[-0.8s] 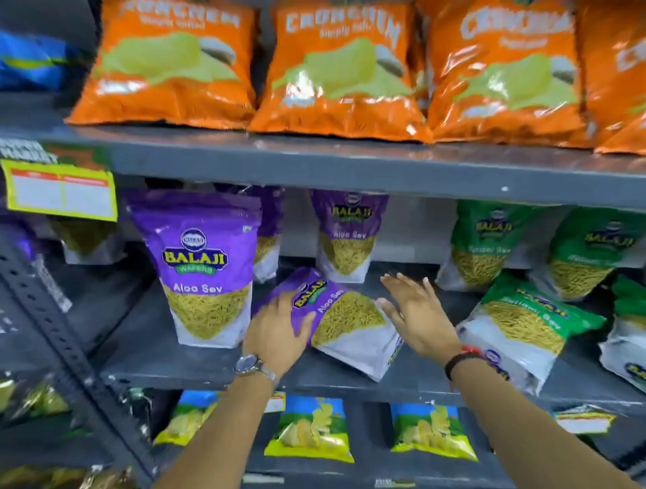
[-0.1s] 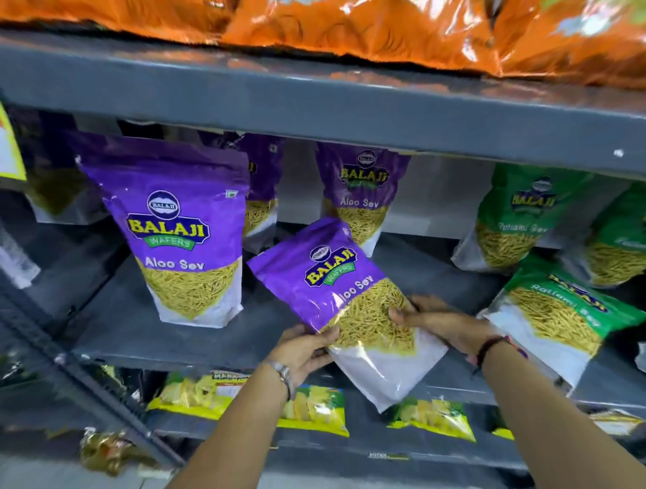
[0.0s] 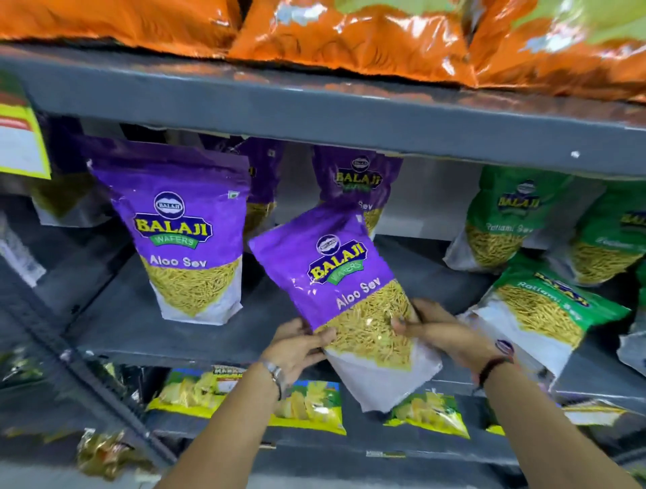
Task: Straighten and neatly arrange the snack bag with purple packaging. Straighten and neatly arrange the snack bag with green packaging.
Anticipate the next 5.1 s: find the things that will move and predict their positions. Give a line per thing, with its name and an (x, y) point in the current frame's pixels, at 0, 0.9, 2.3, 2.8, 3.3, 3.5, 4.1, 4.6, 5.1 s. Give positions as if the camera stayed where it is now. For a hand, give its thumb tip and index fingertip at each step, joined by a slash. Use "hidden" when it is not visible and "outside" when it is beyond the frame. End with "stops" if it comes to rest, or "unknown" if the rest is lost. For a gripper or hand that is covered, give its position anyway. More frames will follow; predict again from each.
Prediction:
purple Balaji Aloo Sev snack bag: (350, 300) (344, 243) (334, 243) stops
green Balaji Ratlami Sev snack bag: (540, 318) (540, 318) (599, 316) (642, 311) (527, 269) (522, 259) stops
green Balaji Ratlami Sev snack bag: (637, 333) (637, 333) (637, 333) (637, 333) (637, 333) (637, 333) outside outside outside
left hand: (335, 335)/(333, 323) (311, 278)/(313, 259) (555, 341)/(526, 324) (558, 359)/(535, 310) (494, 312)/(475, 280) (485, 311)/(460, 289) outside/(628, 315) outside outside
right hand: (383, 326)/(384, 313) (353, 291)/(369, 270) (586, 349)/(576, 336) (627, 354)/(615, 321) (524, 300)/(523, 279) (524, 301)/(525, 277) outside outside outside

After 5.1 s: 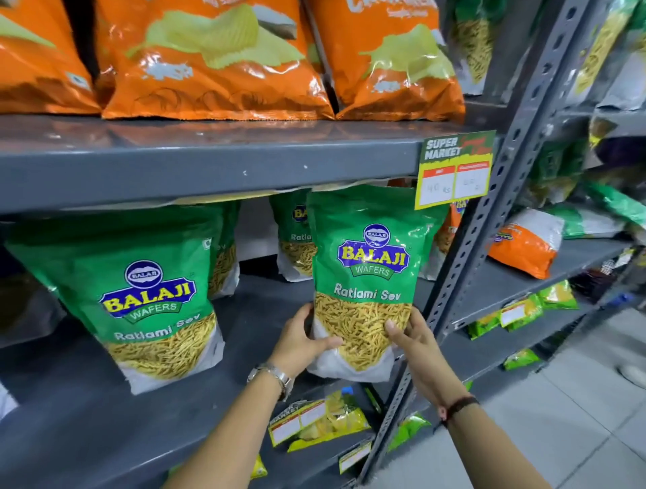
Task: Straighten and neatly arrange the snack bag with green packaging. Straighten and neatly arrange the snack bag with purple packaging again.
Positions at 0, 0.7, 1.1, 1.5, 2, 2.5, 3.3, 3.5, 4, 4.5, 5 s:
green Balaji Ratlami Sev snack bag: (144, 300) (144, 300) (144, 300) (144, 300) (144, 300) (152, 294) (209, 298) (214, 297) stops
green Balaji Ratlami Sev snack bag: (367, 280) (343, 265) (357, 264) (364, 267) stops
left hand: (343, 342)/(326, 307) (320, 344)/(300, 325) (330, 338)/(309, 311) (334, 340)/(314, 315) (292, 350)/(276, 335) (170, 388)/(128, 363) (190, 394)/(176, 369) (187, 393)/(174, 367) (81, 440)/(66, 414) outside outside
right hand: (385, 324)/(384, 303) (349, 334)/(355, 298) (358, 333)/(368, 296) (364, 334)/(371, 299) (362, 340)/(369, 334) (204, 380)/(223, 328) (241, 375)/(254, 347) (242, 375)/(255, 345) (187, 383)/(199, 356) outside/(22, 372) outside

